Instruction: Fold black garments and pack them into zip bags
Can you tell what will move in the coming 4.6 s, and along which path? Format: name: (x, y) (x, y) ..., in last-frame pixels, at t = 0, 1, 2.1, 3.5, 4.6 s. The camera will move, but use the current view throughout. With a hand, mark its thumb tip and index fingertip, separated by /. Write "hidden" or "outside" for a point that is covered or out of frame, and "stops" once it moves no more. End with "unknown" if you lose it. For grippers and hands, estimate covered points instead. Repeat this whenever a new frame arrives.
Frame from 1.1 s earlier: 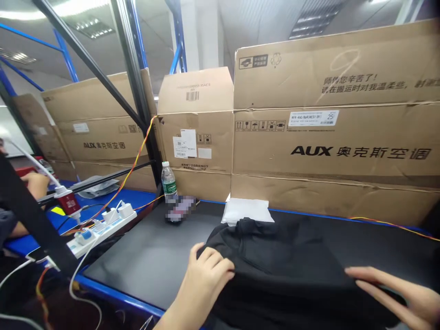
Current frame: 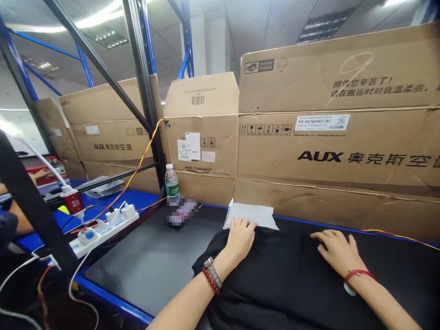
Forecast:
black garment: (285, 257) (294, 257) (291, 261) (292, 264) (294, 270)
left hand: (253, 229)/(258, 223) (255, 248)/(260, 244) (230, 273)/(234, 267) (253, 233)/(252, 227) (259, 267)/(253, 279)
right hand: (322, 240)/(310, 236) (375, 287)/(345, 268) (256, 293)/(246, 262) (262, 253)/(257, 230) (262, 294)/(281, 259)

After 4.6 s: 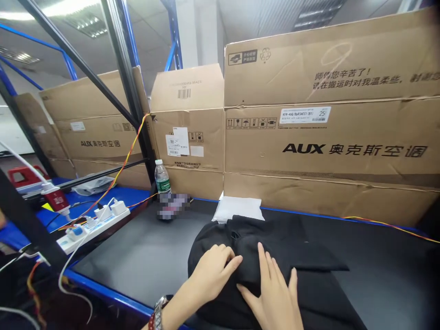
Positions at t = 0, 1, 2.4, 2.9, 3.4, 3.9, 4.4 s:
black garment: (272, 257) (272, 267) (248, 236) (249, 239) (253, 243) (253, 241) (251, 251)
left hand: (239, 255)/(234, 266) (269, 278)/(272, 251) (240, 217)/(243, 224) (222, 221)/(230, 213) (223, 216)/(225, 218) (212, 203)/(214, 202) (235, 217)/(238, 220)
right hand: (243, 279)/(260, 247) (277, 263)/(285, 244) (274, 243)/(254, 227) (280, 257)/(255, 244) (278, 255)/(256, 243) (281, 254)/(258, 240) (271, 277)/(258, 262)

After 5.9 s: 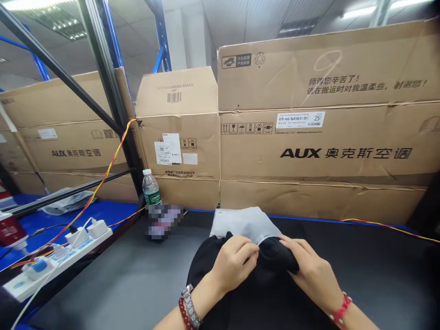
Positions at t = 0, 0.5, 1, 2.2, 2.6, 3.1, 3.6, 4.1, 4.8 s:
black garment: (275, 257) (273, 259) (277, 264) (281, 264) (260, 253) (263, 258) (261, 262) (272, 248) (350, 255)
frosted zip bag: (246, 224) (249, 224) (252, 225) (262, 243) (258, 228) (260, 237) (260, 239) (265, 232) (326, 227)
right hand: (295, 259)/(277, 244) (286, 260)/(280, 247) (290, 264)/(278, 251) (301, 263)/(284, 246) (274, 263)/(266, 240) (282, 253)/(276, 252) (283, 259)/(278, 254) (293, 249)/(281, 237) (315, 259)/(305, 252)

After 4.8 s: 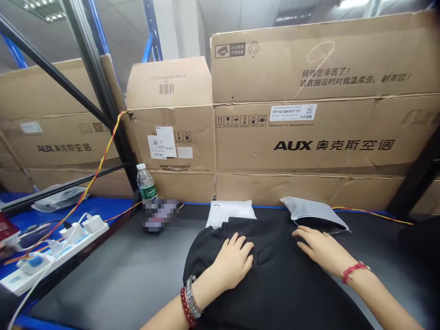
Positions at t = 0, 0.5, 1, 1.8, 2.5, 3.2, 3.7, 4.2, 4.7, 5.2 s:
black garment: (272, 275) (264, 277) (263, 291) (272, 260) (263, 262) (257, 257) (269, 257) (264, 258) (293, 279) (287, 277)
left hand: (251, 258)/(254, 246) outside/(232, 307) (210, 277)/(210, 284) (229, 236)/(236, 235) (205, 257)/(213, 260) (186, 273)/(199, 256) (253, 246)/(252, 231) (223, 266)/(231, 272) (277, 298)/(286, 269) (257, 249)/(267, 245)

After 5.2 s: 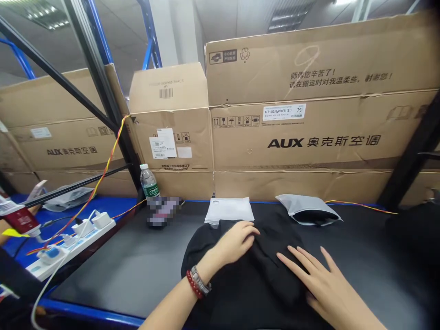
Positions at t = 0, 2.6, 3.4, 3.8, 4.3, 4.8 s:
black garment: (278, 261) hidden (251, 242) stops
left hand: (252, 237)/(260, 234) (228, 220)/(234, 223) (229, 227)/(234, 224) (226, 229)/(230, 228) (223, 233)/(226, 234) (225, 228)/(227, 233)

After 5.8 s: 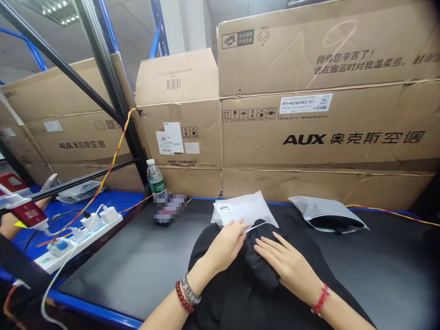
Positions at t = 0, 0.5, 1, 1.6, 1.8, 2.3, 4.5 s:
black garment: (261, 255) (265, 258) (273, 247) (285, 252) (278, 254) (266, 267) (281, 282)
frosted zip bag: (246, 211) (244, 211) (241, 207) (243, 221) (240, 226) (243, 221) (248, 258)
left hand: (243, 235)/(250, 238) (246, 242)/(255, 245) (244, 235)/(241, 233) (257, 250)/(260, 253) (257, 254)/(264, 240) (254, 246)/(261, 234) unknown
right hand: (284, 259)/(255, 248) (288, 261)/(258, 241) (276, 245)/(271, 229) (285, 248)/(281, 227) (284, 260)/(273, 241) (288, 267)/(256, 251) (283, 271)/(275, 258)

